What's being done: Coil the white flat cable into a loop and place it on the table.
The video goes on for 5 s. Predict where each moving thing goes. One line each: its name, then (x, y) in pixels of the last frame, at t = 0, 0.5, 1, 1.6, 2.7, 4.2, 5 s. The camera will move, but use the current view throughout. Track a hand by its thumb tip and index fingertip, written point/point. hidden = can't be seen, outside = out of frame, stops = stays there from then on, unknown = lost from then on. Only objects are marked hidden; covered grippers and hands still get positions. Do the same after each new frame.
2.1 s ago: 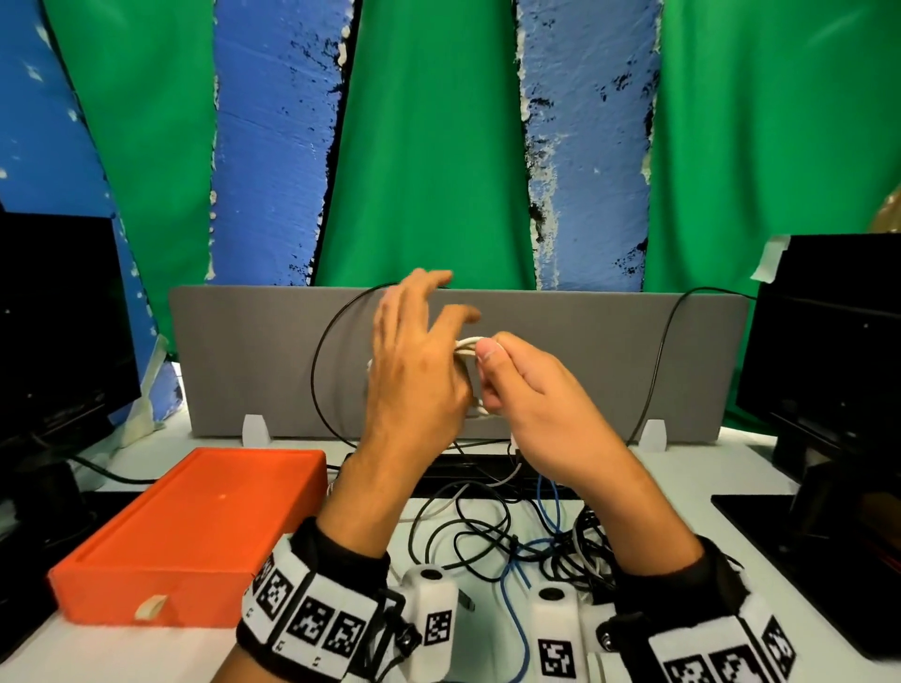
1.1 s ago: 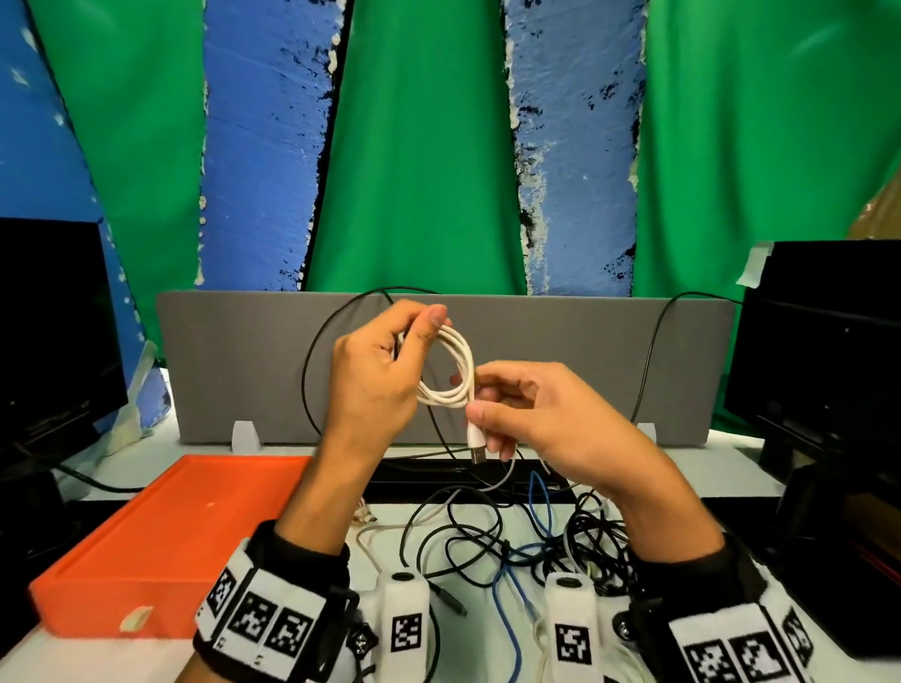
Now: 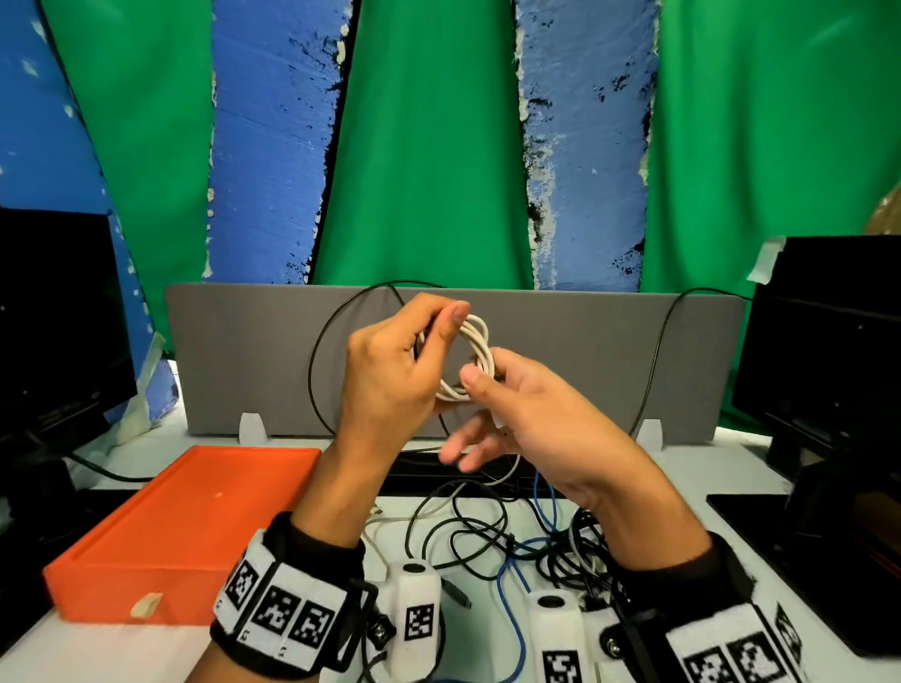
white flat cable: (462, 358) (458, 388) (463, 382) (464, 381) (494, 372) (479, 371) (478, 333)
left hand: (456, 309)/(464, 316) (471, 399)/(446, 444) (470, 413)/(453, 417) (471, 411)/(464, 421) (497, 368)/(511, 370) (477, 380)/(491, 373) (469, 325)/(460, 312)
right hand: (461, 365)/(447, 382) (473, 380)/(465, 392) (481, 372)/(475, 389) (478, 375)/(483, 393) (505, 379)/(497, 398) (487, 381)/(475, 393) (506, 337)/(488, 347)

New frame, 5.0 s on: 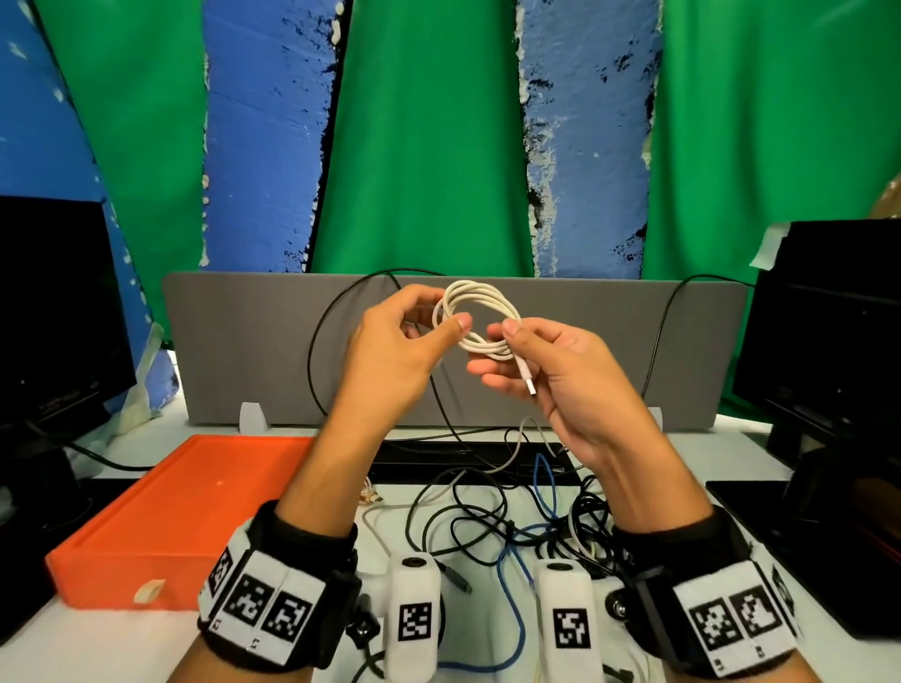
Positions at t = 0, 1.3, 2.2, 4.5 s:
white flat cable: (477, 320) (487, 341) (462, 341) hidden
left hand: (468, 311)/(459, 298) (489, 342)/(492, 359) (436, 325)/(444, 319) unknown
right hand: (505, 323)/(487, 334) (509, 343)/(500, 347) (499, 333)/(474, 347) unknown

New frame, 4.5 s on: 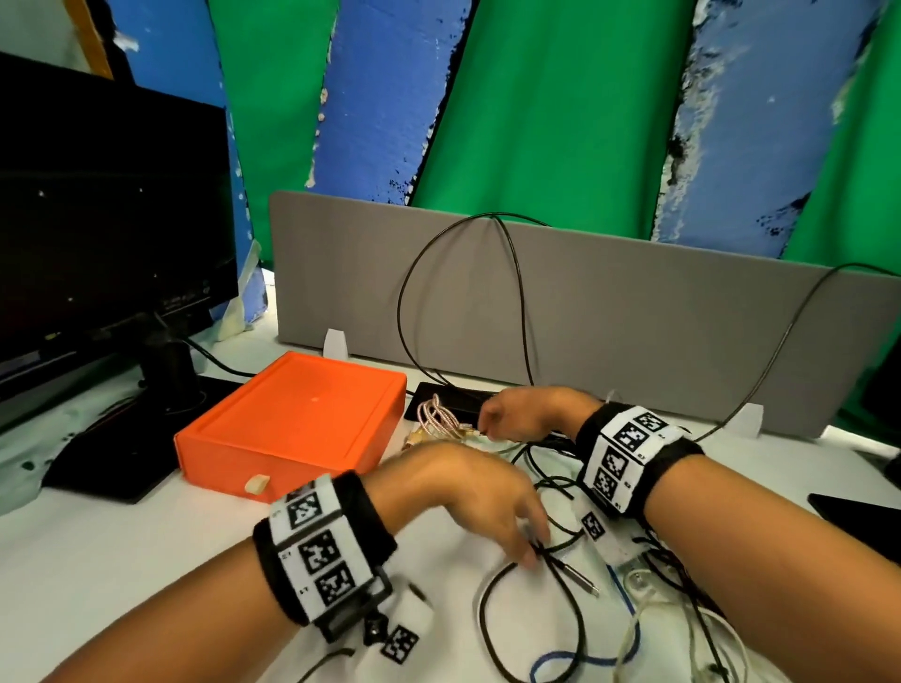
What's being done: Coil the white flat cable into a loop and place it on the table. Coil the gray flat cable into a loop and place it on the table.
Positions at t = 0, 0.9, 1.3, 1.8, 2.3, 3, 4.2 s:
gray flat cable with plug: hidden (536, 453) (563, 449) (645, 266) (620, 221) (638, 307) (635, 315)

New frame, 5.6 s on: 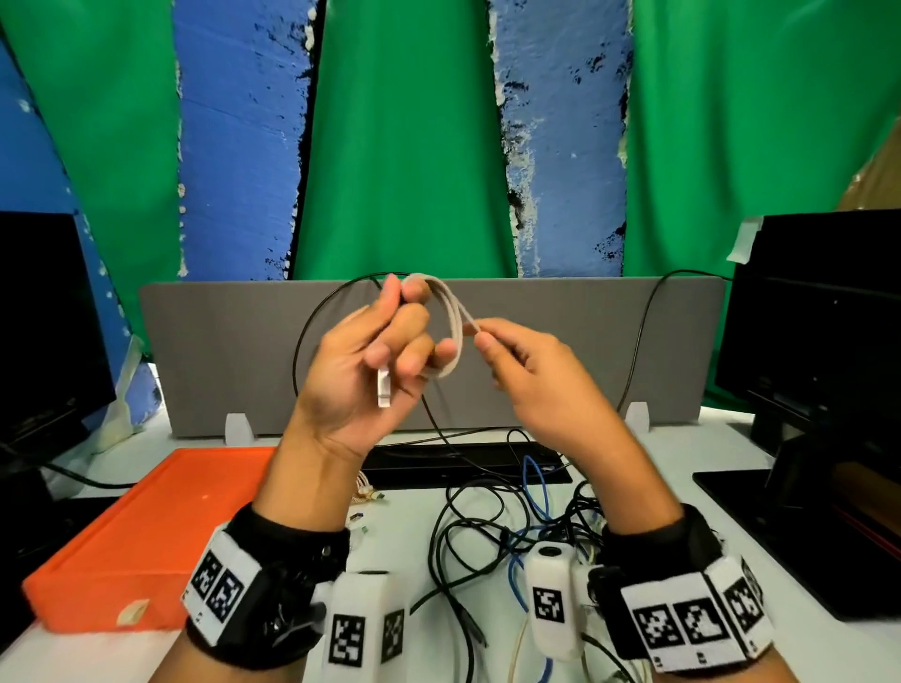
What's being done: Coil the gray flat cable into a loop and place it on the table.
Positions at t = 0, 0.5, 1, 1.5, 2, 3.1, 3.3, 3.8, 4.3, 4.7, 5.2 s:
gray flat cable with plug: (439, 325) (412, 317) (450, 370) (445, 377) (473, 372) (469, 369) (467, 365) (497, 372) (476, 365) (473, 338) (485, 334)
left hand: (403, 284)/(429, 292) (435, 315)/(444, 328) (460, 331)/(447, 386) (438, 310)/(436, 357) (460, 333)/(459, 362) (471, 356)/(464, 346) (454, 340)/(450, 341) (497, 343)/(511, 316) (459, 309)/(489, 314) (442, 295)/(470, 286) (452, 340)/(484, 270)
right hand: (476, 337)/(454, 333) (435, 401)/(443, 423) (441, 365)/(459, 346) (455, 362)/(432, 327) (491, 332)/(470, 310) (489, 334)/(480, 370) (479, 339)/(475, 379) (500, 336)/(489, 366) (505, 353)/(508, 349) (480, 315)/(466, 315) (499, 309)/(479, 309)

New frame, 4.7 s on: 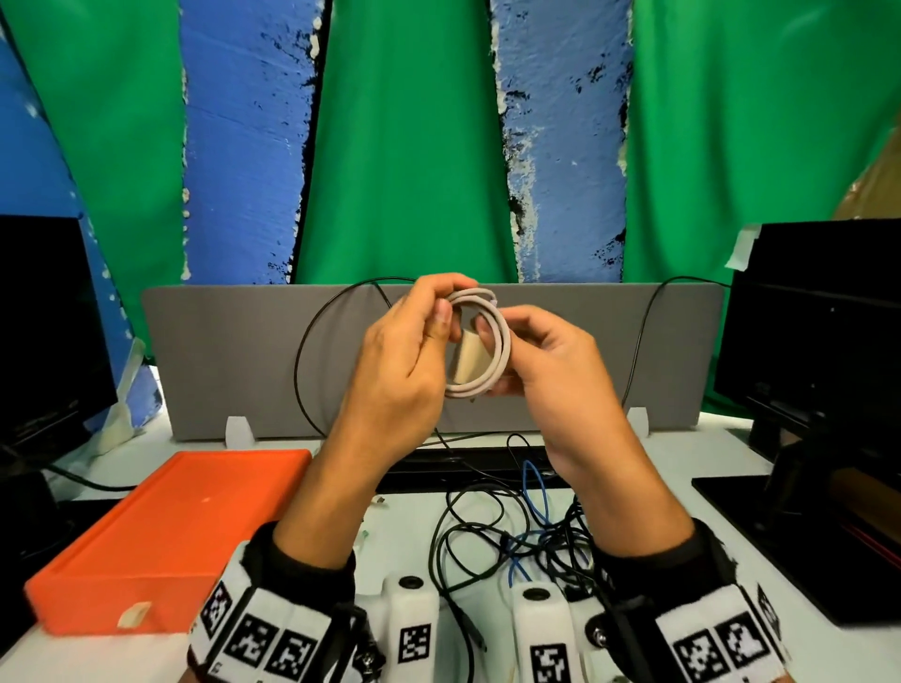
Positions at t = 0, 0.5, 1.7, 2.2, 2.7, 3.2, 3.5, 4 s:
gray flat cable with plug: (476, 344) (484, 339) (478, 338) (478, 348) (443, 384) (469, 401) (476, 378) (449, 397)
left hand: (445, 301)/(473, 292) (454, 346)/(487, 277) (452, 363)/(466, 257) (468, 349)/(464, 263) (461, 366)/(459, 370) (444, 315)/(448, 396) (453, 359)/(447, 382) (421, 363)/(429, 370)
right hand: (482, 321)/(469, 321) (501, 316)/(481, 315) (482, 331)/(450, 311) (448, 361)/(437, 351) (464, 380)/(458, 401) (504, 391)/(478, 423) (492, 365)/(481, 389) (474, 376)/(468, 368)

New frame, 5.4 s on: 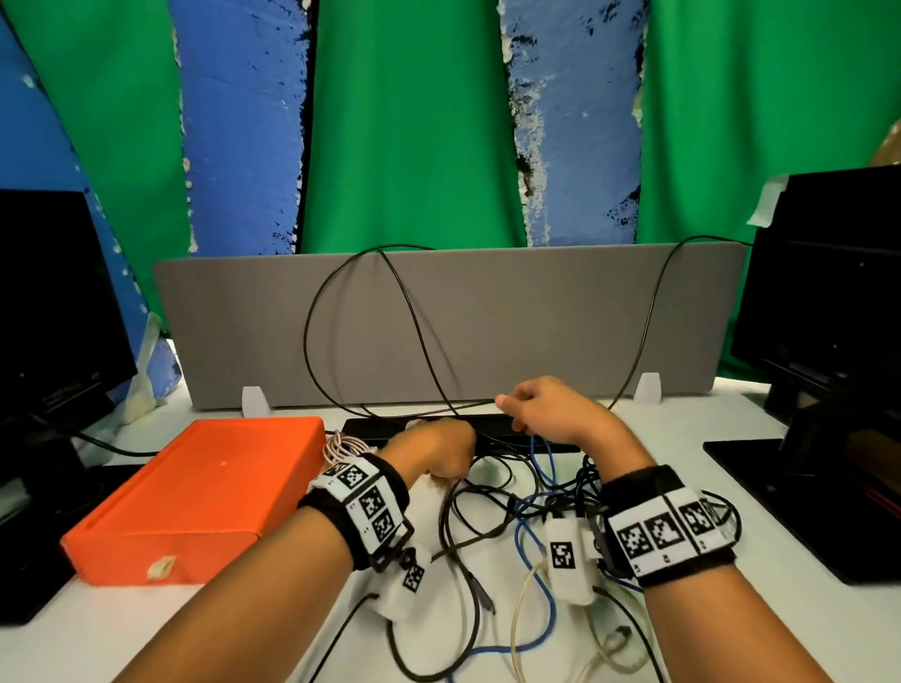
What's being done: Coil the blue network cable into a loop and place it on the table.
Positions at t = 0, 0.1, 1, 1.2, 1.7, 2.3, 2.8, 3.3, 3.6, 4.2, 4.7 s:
blue network cable: (527, 521) (527, 517) (594, 399) (600, 396) (570, 305) (522, 288) (487, 284) (453, 267) (389, 356) hidden hidden
left hand: (459, 472)/(457, 472) (465, 468)/(469, 468) (536, 490)/(547, 477) (534, 370)/(525, 337) (443, 263)/(447, 300) (291, 221)/(311, 234) (475, 294)/(481, 299) (393, 250)/(414, 259) (313, 241)/(346, 238) (468, 291)/(482, 323) (454, 282)/(467, 317)
right hand: (494, 396)/(501, 412) (504, 414)/(510, 416) (586, 275)/(564, 266) (559, 300)/(536, 290) (570, 327)/(586, 333) (643, 341)/(666, 315) (497, 286)/(487, 290) (494, 308)/(472, 287) (437, 391)/(416, 394) (498, 284)/(471, 288) (524, 263)/(514, 289)

